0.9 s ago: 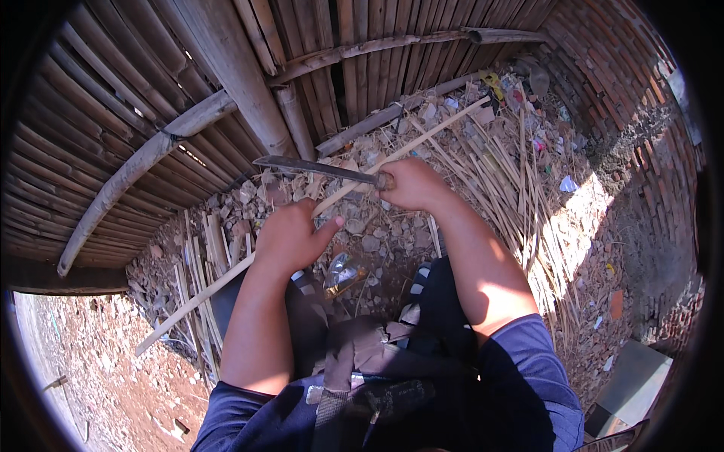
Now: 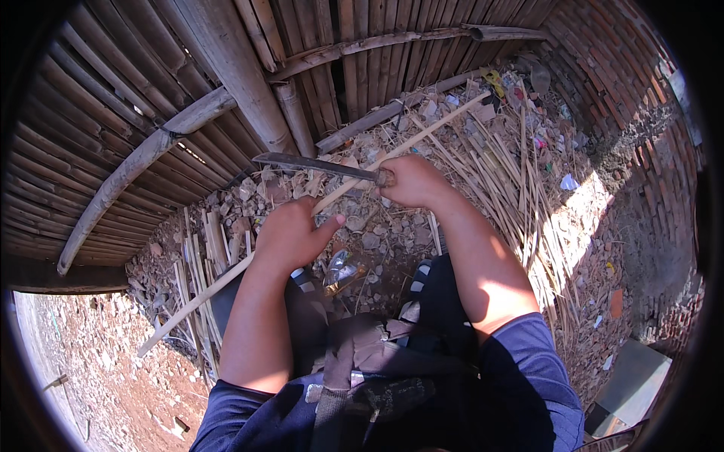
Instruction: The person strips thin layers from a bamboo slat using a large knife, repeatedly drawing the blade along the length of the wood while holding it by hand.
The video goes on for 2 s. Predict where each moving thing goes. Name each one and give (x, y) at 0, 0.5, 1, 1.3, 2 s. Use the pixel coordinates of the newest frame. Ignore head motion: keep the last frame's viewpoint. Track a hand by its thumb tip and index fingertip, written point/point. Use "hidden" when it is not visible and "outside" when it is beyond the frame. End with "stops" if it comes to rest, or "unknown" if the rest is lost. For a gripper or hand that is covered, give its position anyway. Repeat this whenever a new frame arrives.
large knife with wooden handle: (328, 167) (323, 156) (324, 135) (353, 105) (368, 96)
long pale bamboo slat: (320, 206) (311, 195) (316, 191) stops
left hand: (341, 220)/(310, 223) (328, 209)/(302, 211) (334, 207)/(310, 201) (332, 204)/(307, 204) (332, 202)/(305, 205)
right hand: (380, 194)/(382, 176) (379, 189)/(385, 173) (375, 177)/(384, 160) (386, 169)/(393, 157) (396, 159)/(404, 150)

